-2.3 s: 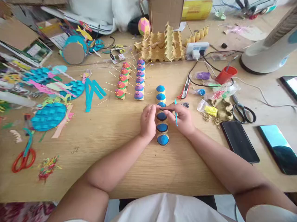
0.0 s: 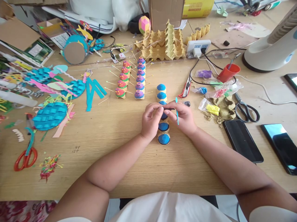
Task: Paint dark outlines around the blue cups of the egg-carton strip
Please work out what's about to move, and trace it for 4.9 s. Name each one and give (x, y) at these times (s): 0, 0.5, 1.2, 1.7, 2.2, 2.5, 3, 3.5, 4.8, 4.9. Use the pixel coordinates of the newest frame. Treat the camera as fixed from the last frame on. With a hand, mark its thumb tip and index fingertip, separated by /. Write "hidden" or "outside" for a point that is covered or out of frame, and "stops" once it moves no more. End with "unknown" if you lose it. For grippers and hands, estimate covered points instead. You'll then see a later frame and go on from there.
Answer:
thin light-blue craft tool: (177, 112) (180, 111) (180, 113) (176, 111) (179, 111) (180, 112) (183, 108) (179, 111) stops
right hand: (163, 112)/(160, 109) (167, 107)/(169, 114) (166, 109)/(168, 117) (161, 113)/(161, 104) (163, 110)/(167, 112) (166, 109)/(167, 117) (179, 100)/(170, 96) (163, 110)/(164, 108) stops

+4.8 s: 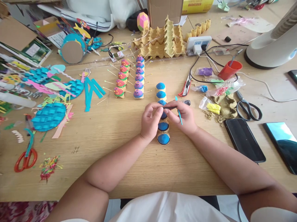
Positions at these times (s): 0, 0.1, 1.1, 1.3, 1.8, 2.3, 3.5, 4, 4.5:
thin black clay strand: (168, 108) (166, 107) (166, 108) (166, 108) (166, 108) (166, 106) (166, 108) (163, 106) (162, 105)
left hand: (161, 107)/(162, 110) (160, 106)/(161, 110) (160, 105)/(161, 108) (160, 106)/(160, 109) (162, 105)/(161, 107) (160, 105)/(160, 107) (163, 106)/(164, 109) (158, 103)/(159, 109) (154, 102)/(157, 105)
right hand: (163, 110)/(162, 108) (162, 110)/(163, 108) (162, 110)/(163, 107) (162, 110)/(162, 107) (164, 109)/(164, 108) (163, 108)/(163, 106) (167, 106)/(166, 115) (162, 111)/(161, 104) (166, 105)/(164, 109)

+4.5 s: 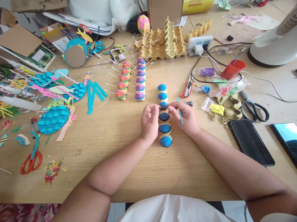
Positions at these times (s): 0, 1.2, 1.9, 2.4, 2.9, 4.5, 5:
egg-carton strip with blue cups: (164, 115) (164, 115) (167, 123) stops
thin light-blue craft tool: (180, 112) (183, 108) (182, 107) (180, 110) (180, 142) hidden hidden
left hand: (156, 104)/(159, 107) (153, 103)/(156, 104) (153, 104)/(153, 98) (157, 105)/(159, 98) stops
right hand: (167, 107)/(166, 111) (173, 101)/(171, 106) (170, 101)/(170, 105) (167, 108)/(166, 108) (168, 148)/(151, 139) unknown

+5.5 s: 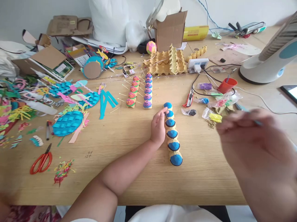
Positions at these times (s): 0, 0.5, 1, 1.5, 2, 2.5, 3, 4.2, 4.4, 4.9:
thin light-blue craft tool: (248, 114) (185, 115) (184, 115) (184, 115) (181, 116) (180, 117) (180, 117) stops
thin black clay strand: (168, 110) (169, 110) (170, 111) (170, 111) (170, 115) (170, 117) stops
left hand: (162, 111)/(167, 108) (160, 112)/(165, 105) (165, 112)/(164, 105) (164, 109)/(160, 106) (167, 112)/(167, 111) (165, 114)/(166, 110) (164, 116)/(166, 112) (163, 115)/(164, 112) stops
right hand: (263, 121)/(250, 124) (170, 117)/(175, 110) (173, 113)/(175, 115) (174, 112)/(174, 114) (175, 115)/(174, 116) (175, 116)/(174, 118) (175, 116)/(174, 118) (175, 115)/(174, 117) (175, 115)/(174, 117) (174, 114)/(174, 114)

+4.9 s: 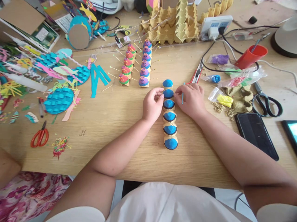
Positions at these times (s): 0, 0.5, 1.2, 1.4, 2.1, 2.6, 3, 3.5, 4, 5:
thin light-blue craft tool: (183, 95) (183, 95) (183, 94) (182, 97) (184, 94) (189, 93) (189, 92) (187, 89) (188, 89) (188, 93)
thin black clay strand: (169, 98) (169, 98) (168, 98) (168, 98) (169, 94) (170, 92) stops
left hand: (161, 96)/(163, 90) (160, 95)/(162, 90) (157, 96)/(159, 89) (156, 98)/(159, 90) (163, 93)/(159, 85) (164, 90)/(159, 84) (167, 88)/(171, 86) (167, 86)/(171, 87) stops
right hand: (175, 94)/(175, 95) (177, 93)/(175, 95) (179, 95)/(176, 94) (178, 96)/(176, 96) (175, 93)/(175, 93) (175, 92)/(177, 89) (177, 91)/(178, 87) (180, 88)/(177, 88) (181, 85)/(176, 88) (177, 91)/(177, 89)

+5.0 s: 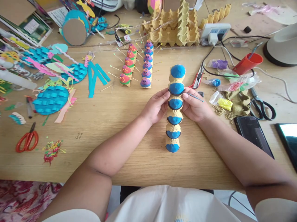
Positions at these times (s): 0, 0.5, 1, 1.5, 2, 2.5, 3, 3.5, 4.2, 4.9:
left hand: (172, 89)/(174, 89) (171, 88)/(173, 89) (169, 87)/(173, 89) (167, 87)/(173, 89) (164, 86)/(173, 87) (164, 87)/(172, 88) (166, 86)/(174, 89) (166, 86)/(173, 89) (164, 84)/(172, 89) (171, 91)/(174, 88)

